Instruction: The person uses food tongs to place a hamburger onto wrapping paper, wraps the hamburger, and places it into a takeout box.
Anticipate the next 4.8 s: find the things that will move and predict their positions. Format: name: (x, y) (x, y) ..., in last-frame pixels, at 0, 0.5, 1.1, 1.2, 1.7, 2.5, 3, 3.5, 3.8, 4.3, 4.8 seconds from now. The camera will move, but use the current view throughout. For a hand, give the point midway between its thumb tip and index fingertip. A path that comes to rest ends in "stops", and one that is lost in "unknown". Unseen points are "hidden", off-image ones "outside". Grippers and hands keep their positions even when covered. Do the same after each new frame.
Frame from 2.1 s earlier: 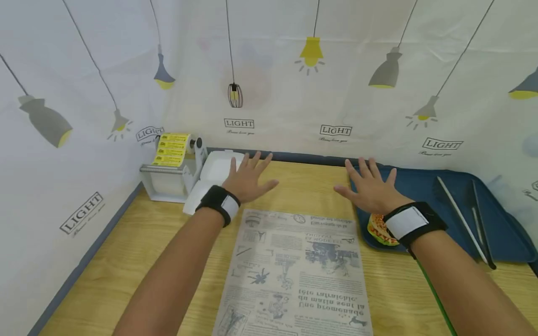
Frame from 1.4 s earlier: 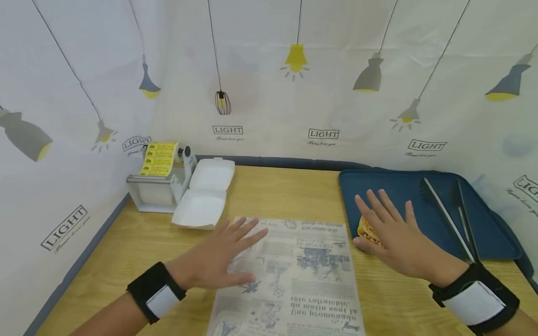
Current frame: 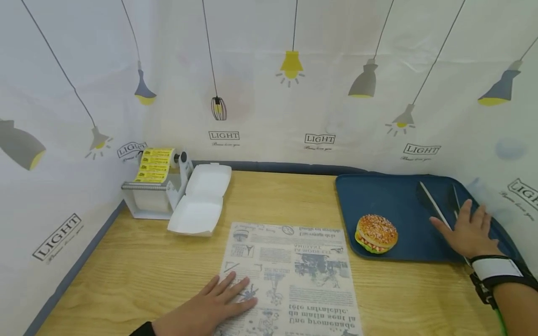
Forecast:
metal food tongs: (447, 212) (448, 214) (455, 217) (455, 216) (451, 214) (431, 230) (425, 244) (424, 251) (421, 256) (419, 258) (412, 255)
sesame bun hamburger: (376, 233) (376, 233) (376, 233) (376, 233) (376, 233) (376, 233) (376, 233) (376, 233) (371, 236) (371, 236) (361, 226)
right hand: (443, 208) (445, 211) (451, 213) (451, 213) (448, 210) (434, 230) (428, 242) (421, 249) (415, 252) (414, 252) (408, 246)

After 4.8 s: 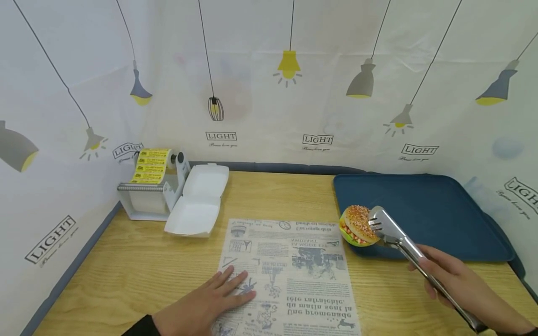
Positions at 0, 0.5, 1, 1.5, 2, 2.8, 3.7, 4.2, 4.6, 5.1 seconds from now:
metal food tongs: (414, 253) (344, 268) (334, 279) (341, 270) (371, 251) (468, 230) (465, 236) (470, 246) stops
sesame bun hamburger: (360, 226) (291, 258) (283, 275) stops
right hand: (407, 246) (343, 261) (333, 274) (342, 265) (370, 244) (462, 224) (462, 227) (340, 293) (328, 314) (327, 314)

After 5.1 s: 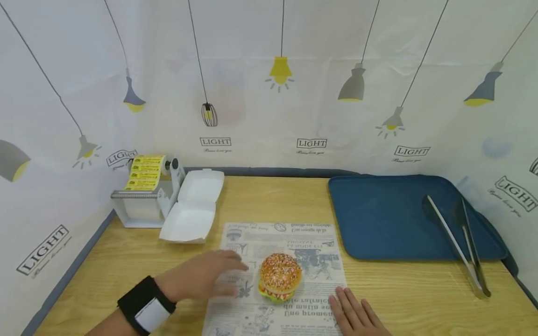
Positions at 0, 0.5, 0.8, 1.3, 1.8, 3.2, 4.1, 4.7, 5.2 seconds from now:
newsprint-patterned wrapping paper: (281, 282) (281, 282) (281, 282) (281, 278) (280, 277) (276, 280) (269, 281) stops
left hand: (248, 273) (298, 220) (305, 228) (305, 228) (310, 218) (264, 267) (264, 266) (259, 265) (233, 315)
right hand: (324, 317) (324, 316) (324, 315) (324, 315) (323, 314) (341, 298) (278, 287) unknown

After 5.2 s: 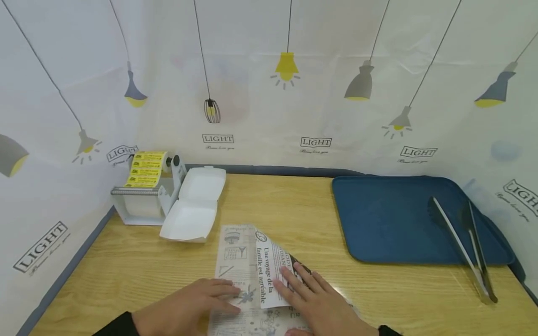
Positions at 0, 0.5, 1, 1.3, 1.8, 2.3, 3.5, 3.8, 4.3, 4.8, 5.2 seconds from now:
newsprint-patterned wrapping paper: (271, 283) (269, 282) (269, 282) (269, 281) (275, 278) (277, 278) (283, 278) (285, 279) (290, 281) (295, 283) (290, 279)
left hand: (235, 317) (233, 320) (234, 306) (243, 289) (272, 256) (278, 256) (279, 251) (276, 253) (287, 258) (293, 258) (291, 250)

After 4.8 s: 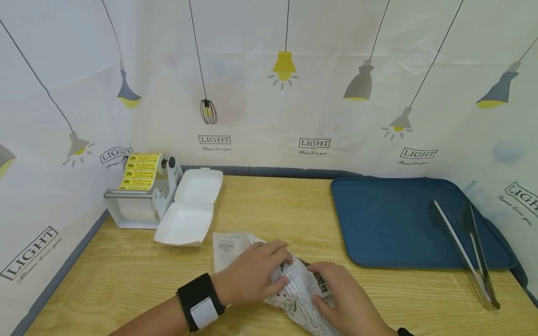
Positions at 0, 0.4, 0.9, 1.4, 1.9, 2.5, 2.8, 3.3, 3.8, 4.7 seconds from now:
left hand: (291, 263) (289, 255) (284, 246) (285, 243) (284, 241) (295, 267) (295, 273) (294, 272) unknown
right hand: (308, 279) (299, 283) (297, 287) (296, 284) (297, 281) (298, 284) (299, 283) (374, 287) (364, 291) (359, 294)

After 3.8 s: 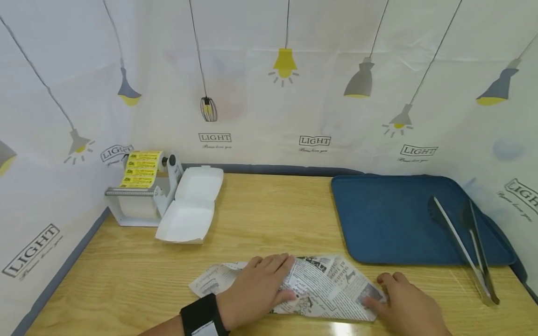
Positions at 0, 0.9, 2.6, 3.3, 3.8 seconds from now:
newsprint-patterned wrapping paper: (299, 287) (299, 286) (300, 286) (290, 285) (288, 281)

